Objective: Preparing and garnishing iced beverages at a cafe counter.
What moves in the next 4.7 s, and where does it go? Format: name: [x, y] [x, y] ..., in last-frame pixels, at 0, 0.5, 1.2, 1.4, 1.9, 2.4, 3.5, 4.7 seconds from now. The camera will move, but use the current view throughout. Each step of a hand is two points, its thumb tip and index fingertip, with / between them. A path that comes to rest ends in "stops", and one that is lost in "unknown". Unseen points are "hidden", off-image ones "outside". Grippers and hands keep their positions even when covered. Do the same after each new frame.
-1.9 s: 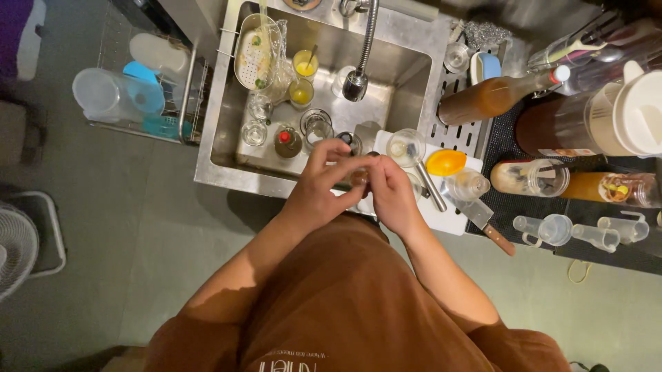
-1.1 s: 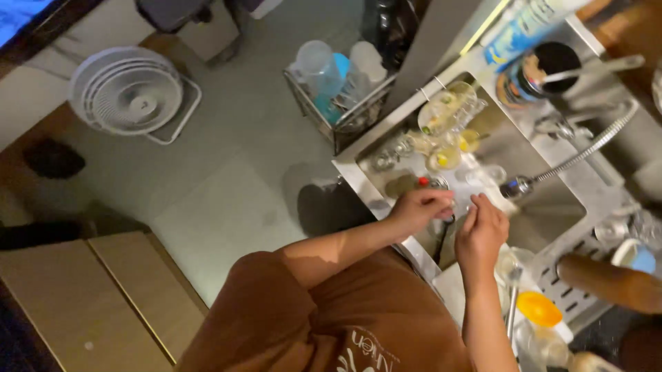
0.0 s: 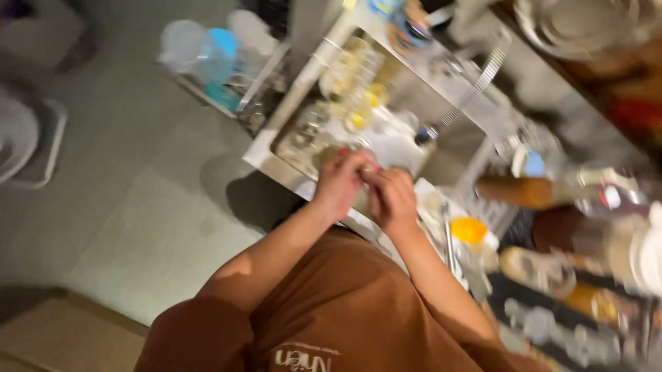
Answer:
small brown candy piece: [379, 174] [387, 180] [391, 186] [393, 190] [463, 255] [550, 339] [523, 351] hidden
clear plastic candy wrapper: [366, 168] [390, 179] [398, 181] [400, 181] [469, 253] [546, 338] [528, 350] [485, 294]
left hand: [361, 157]/[365, 157] [384, 174]/[388, 172] [387, 189]/[392, 176] [390, 197]/[391, 175] [449, 246]/[451, 240] [537, 344]/[538, 328] [525, 363]/[523, 341] [473, 297]/[474, 284]
right hand: [372, 181]/[369, 174] [398, 188]/[396, 182] [427, 200]/[426, 191] [417, 188]/[410, 176] [484, 254]/[481, 249] [562, 338]/[556, 326] [533, 348]/[548, 329] [497, 300]/[493, 297]

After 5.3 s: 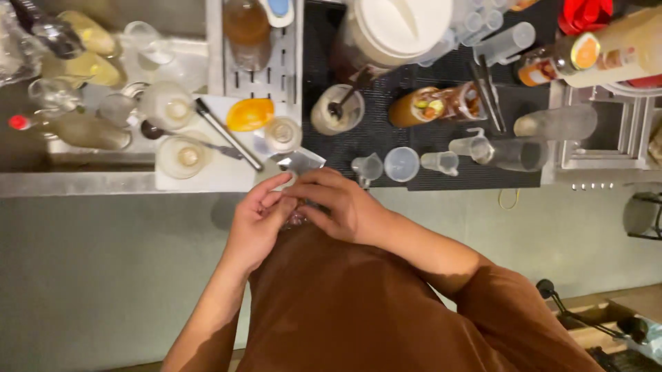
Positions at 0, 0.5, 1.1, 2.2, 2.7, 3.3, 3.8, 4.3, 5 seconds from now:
small brown candy piece: hidden [444, 165] [442, 99] hidden hidden hidden hidden hidden hidden
clear plastic candy wrapper: [293, 214] [438, 185] [365, 179] hidden hidden hidden hidden hidden hidden
tall glass of garnished iced tea: [418, 106] [418, 106] [418, 106] [419, 103] [386, 240] outside outside outside outside
left hand: [290, 200]/[297, 181] [421, 184]/[422, 169] [353, 185]/[346, 179] [222, 259]/[216, 257] [340, 355]/[333, 354] outside outside outside outside
right hand: [306, 210]/[289, 189] [448, 170]/[433, 161] [453, 101]/[444, 82] [405, 118]/[425, 87] unknown

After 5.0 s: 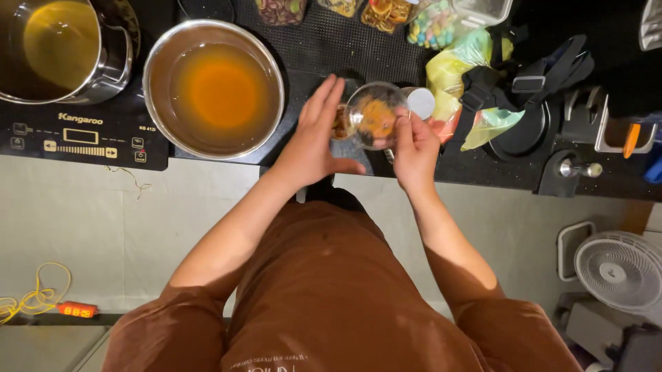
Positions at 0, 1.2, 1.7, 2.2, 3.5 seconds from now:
tall glass of garnished iced tea: [341, 122] [341, 122] [341, 122] [341, 122] [232, 189]
small clear glass bowl: [375, 116] [389, 108] [381, 107] [389, 107] [331, 136]
left hand: [361, 174]/[345, 85] [351, 146]/[325, 101] [345, 143]/[319, 100] [348, 143]/[320, 95] [269, 194]/[178, 150]
right hand: [394, 121]/[383, 113] [413, 117]/[407, 105] [403, 118]/[403, 104] [414, 115]/[409, 104] [349, 133]/[348, 132]

